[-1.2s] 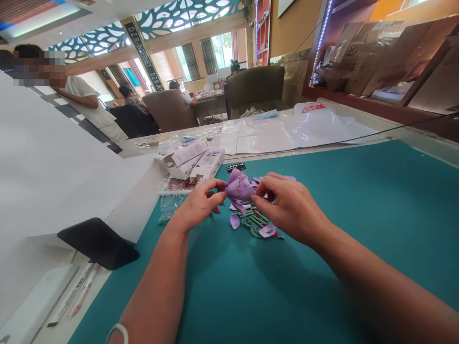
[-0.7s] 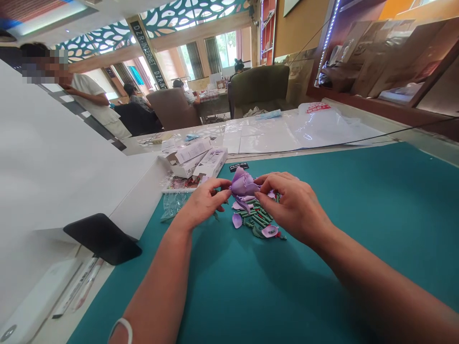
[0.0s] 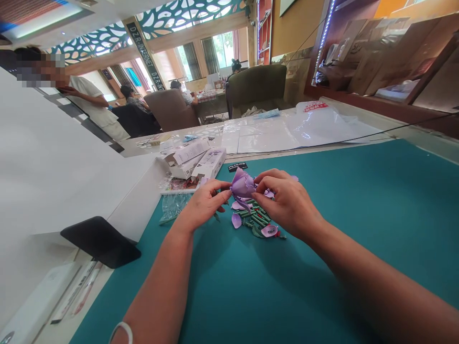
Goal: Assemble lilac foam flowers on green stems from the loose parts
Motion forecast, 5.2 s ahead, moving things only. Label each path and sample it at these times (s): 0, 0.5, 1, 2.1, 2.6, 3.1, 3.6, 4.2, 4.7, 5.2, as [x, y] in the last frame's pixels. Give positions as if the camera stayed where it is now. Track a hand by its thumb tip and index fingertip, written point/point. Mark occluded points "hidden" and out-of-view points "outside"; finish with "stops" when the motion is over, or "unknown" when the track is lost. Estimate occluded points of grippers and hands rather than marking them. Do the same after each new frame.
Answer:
lilac flower on green stem with bud: [242, 186] [243, 186] [242, 187] [241, 185] [234, 168] [215, 136] [223, 129] [217, 124] [211, 133] [220, 138]
left hand: [234, 190]/[235, 187] [235, 191]/[236, 187] [235, 191]/[236, 187] [237, 194]/[235, 188] [227, 179]/[224, 175] [210, 136]/[233, 144] [208, 134]/[198, 126] [204, 130]/[205, 131] [186, 137]/[183, 137] [192, 152]/[159, 109]
right hand: [255, 192]/[259, 201] [255, 192]/[257, 200] [254, 192]/[253, 199] [251, 189]/[250, 194] [273, 168]/[267, 171] [233, 229]/[227, 222] [241, 214]/[245, 222] [247, 204]/[250, 214] stops

